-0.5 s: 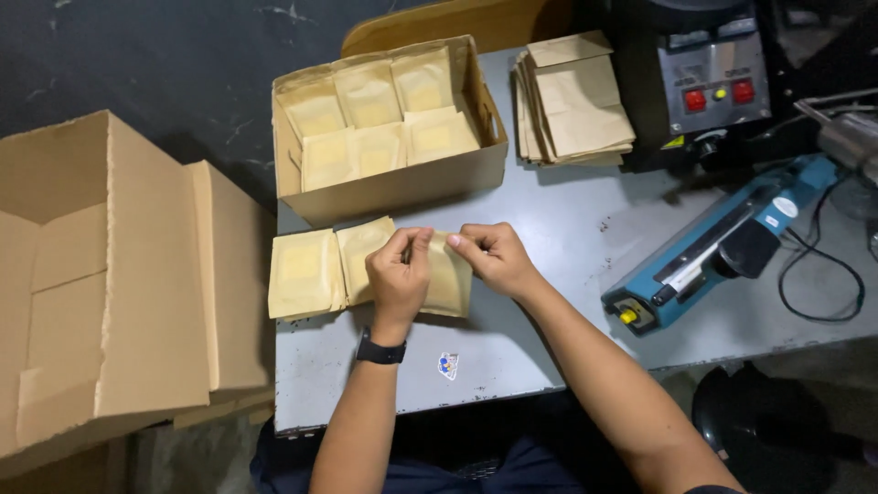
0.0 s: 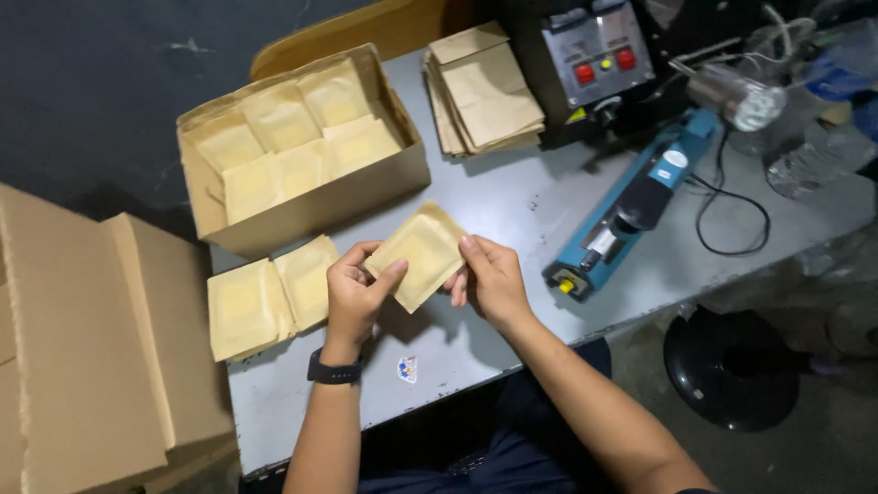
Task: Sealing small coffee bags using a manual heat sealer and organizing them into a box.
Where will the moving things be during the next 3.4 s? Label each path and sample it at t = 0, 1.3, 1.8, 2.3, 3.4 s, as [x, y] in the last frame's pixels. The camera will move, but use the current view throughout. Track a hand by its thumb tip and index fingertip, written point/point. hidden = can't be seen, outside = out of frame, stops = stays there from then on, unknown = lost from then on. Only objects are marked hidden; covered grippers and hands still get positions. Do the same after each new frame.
small tan paper coffee bag: [416, 255] [579, 179] stops
blue heat sealer arm with black handle: [645, 200] [628, 207] [613, 219] stops
left hand: [404, 261]/[397, 252] [586, 171]/[566, 152] [585, 171]/[565, 152] [587, 172]/[567, 150] [588, 172]/[574, 153]
right hand: [464, 241]/[446, 259] [557, 244]/[606, 209] [547, 263]/[578, 230] [548, 265]/[576, 231] [556, 265]/[576, 235]

